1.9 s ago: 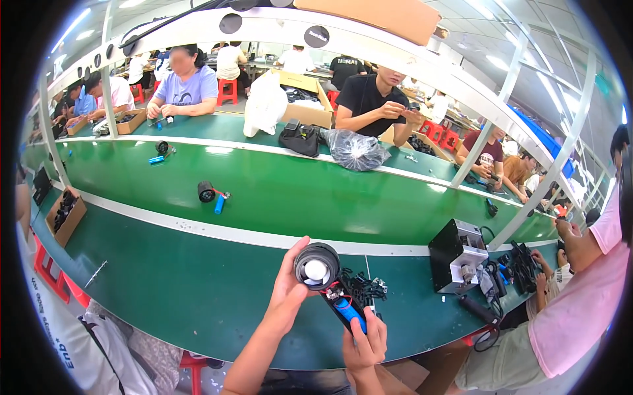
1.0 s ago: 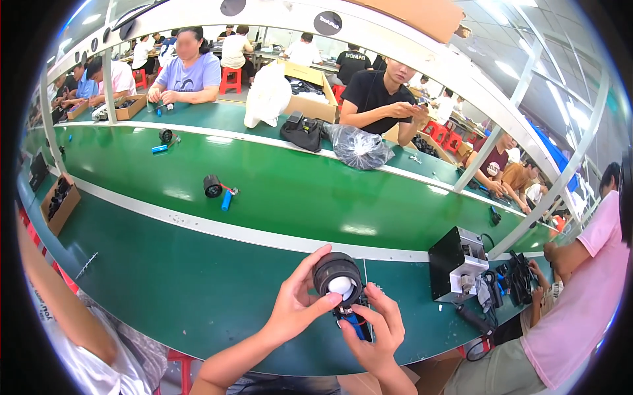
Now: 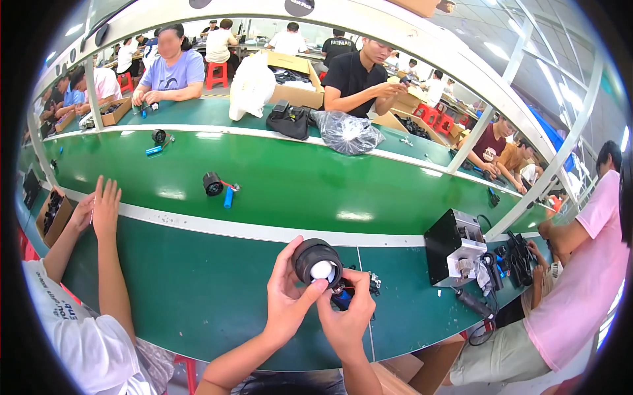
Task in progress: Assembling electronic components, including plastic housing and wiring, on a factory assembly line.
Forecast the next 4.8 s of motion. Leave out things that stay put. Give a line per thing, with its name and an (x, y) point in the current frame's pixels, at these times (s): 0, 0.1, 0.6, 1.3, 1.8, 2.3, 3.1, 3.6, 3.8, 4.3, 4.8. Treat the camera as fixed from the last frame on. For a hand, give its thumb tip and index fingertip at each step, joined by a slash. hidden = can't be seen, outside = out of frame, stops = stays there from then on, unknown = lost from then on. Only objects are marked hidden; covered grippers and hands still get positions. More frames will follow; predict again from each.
black handheld fan assembly with blue battery: (325, 275) (321, 274) (321, 292) (370, 189) (401, 199) stops
black motor wired to blue battery: (214, 184) (214, 184) (214, 184) (214, 184) (249, 188) (286, 224) (291, 250) stops
left hand: (327, 283)/(300, 238) (322, 282)/(297, 236) (322, 309)/(298, 242) (267, 205)/(266, 190) (239, 199)/(232, 180) (271, 217)/(259, 200) (290, 260)/(282, 230) (281, 327)/(287, 310) outside/(292, 394) outside outside
right hand: (321, 287)/(340, 273) (322, 294)/(340, 274) (324, 314)/(344, 287) (371, 205)/(381, 194) (383, 231)/(391, 215) (371, 359)/(382, 355) (377, 369)/(381, 365) outside/(535, 384) unknown

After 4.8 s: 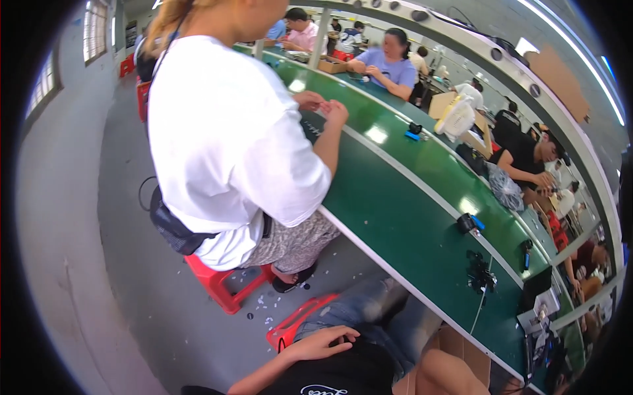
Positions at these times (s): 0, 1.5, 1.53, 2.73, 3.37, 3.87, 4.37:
black motor wired to blue battery: (466, 223) (460, 219) (460, 217) (455, 238) hidden hidden hidden
left hand: (350, 348)/(359, 335) (462, 232)/(457, 214) (461, 230)/(457, 214) (550, 165)/(560, 141) (449, 223)/(453, 222) (433, 237)/(440, 222) (429, 211)/(426, 204)
right hand: (460, 394)/(461, 389) (477, 231)/(480, 223) (476, 232)/(479, 223) (438, 254)/(439, 243) (416, 245)/(420, 241) (452, 226)/(454, 224) (442, 226)/(446, 217)

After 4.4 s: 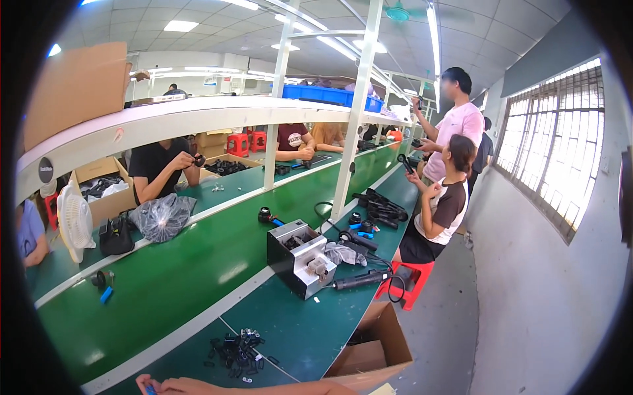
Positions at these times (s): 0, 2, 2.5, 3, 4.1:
black motor wired to blue battery: hidden (206, 387) (205, 388) (204, 384) (188, 383)

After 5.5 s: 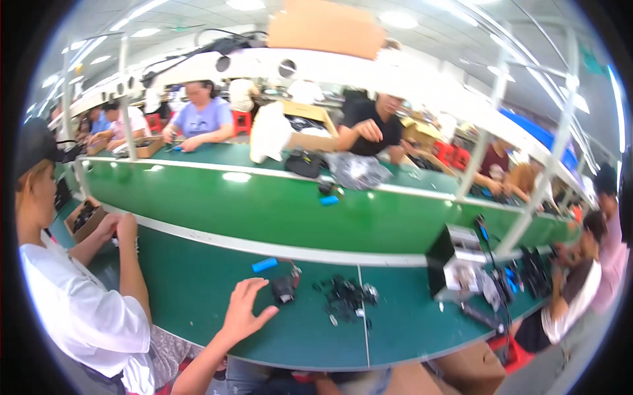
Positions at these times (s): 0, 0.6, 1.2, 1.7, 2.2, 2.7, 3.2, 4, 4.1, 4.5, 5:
left hand: (275, 312)/(266, 286) (290, 302)/(277, 277) unknown
right hand: (297, 343)/(293, 337) (318, 307)/(311, 302) outside/(334, 392) (392, 374)/(388, 381) (328, 183)/(334, 153) (314, 188)/(326, 161) (322, 205)/(331, 175) (319, 219)/(305, 191) (326, 257)/(306, 230) (333, 324)/(317, 293) (344, 301)/(340, 276)

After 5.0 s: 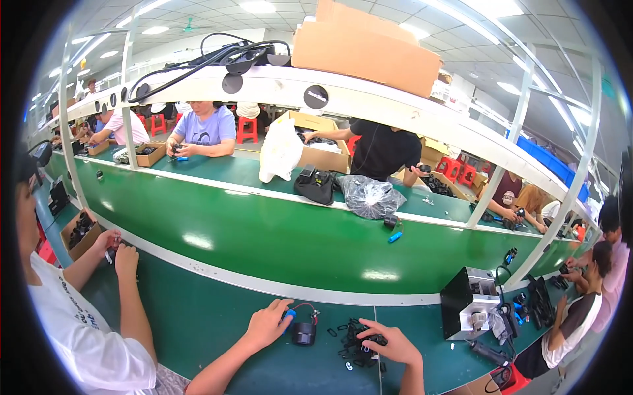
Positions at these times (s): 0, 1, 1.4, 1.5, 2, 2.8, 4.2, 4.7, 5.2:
black motor wired to blue battery: (304, 333) (305, 338) (306, 340) (306, 341) (302, 336) (283, 342) stops
black plastic housing shell pair: hidden hidden hidden hidden hidden (364, 281) (425, 327) (432, 329) (432, 329)
black housing half with ring: hidden hidden hidden hidden hidden hidden (342, 282) (327, 279) (245, 348)
black housing half with ring: hidden hidden hidden hidden hidden hidden (343, 309) (332, 299) (417, 350)
left hand: (291, 323)/(290, 300) (315, 353)/(306, 327) (312, 353)/(307, 327) (314, 354)/(310, 328) (312, 349)/(300, 327) (323, 322)/(320, 285) (316, 304)/(321, 292) (303, 291)/(321, 281) (229, 318)/(236, 311)
right hand: (363, 345)/(361, 320) (310, 364)/(301, 332) (309, 367)/(303, 336) (310, 368)/(303, 336) (314, 369)/(307, 336) (371, 301)/(389, 260) (411, 337)/(431, 313) (343, 306)/(341, 277) (413, 363)/(424, 351)

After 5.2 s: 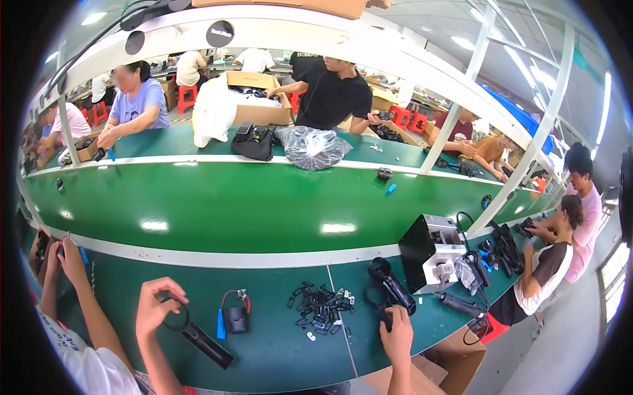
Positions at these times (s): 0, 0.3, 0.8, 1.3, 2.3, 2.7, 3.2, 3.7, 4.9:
black plastic housing shell pair: (393, 286) (389, 283) (391, 276) (387, 277) hidden hidden (404, 293) hidden hidden
black housing half with ring: (198, 338) (204, 327) stops
bunch of black ringed housing halves: hidden hidden hidden (314, 186) (314, 186) (320, 254) (323, 236) (402, 256) hidden
black housing half with ring: hidden hidden hidden hidden (336, 284) (336, 284) (336, 284) (336, 284) (379, 247)
left hand: (177, 306)/(182, 297) (168, 303)/(171, 296) (210, 342)/(169, 310) (232, 346)/(199, 315) (219, 337)/(191, 312) (221, 336)/(195, 312) (218, 335)/(195, 309) (220, 330)/(205, 307) (226, 341)/(217, 330)
right hand: (381, 324)/(391, 310) (391, 304)/(391, 295) (395, 282)/(395, 277) (401, 274)/(400, 268) (368, 288)/(380, 259) (329, 262)/(335, 226) (329, 244)/(329, 221) (401, 275)/(413, 255) (388, 252)/(385, 238)

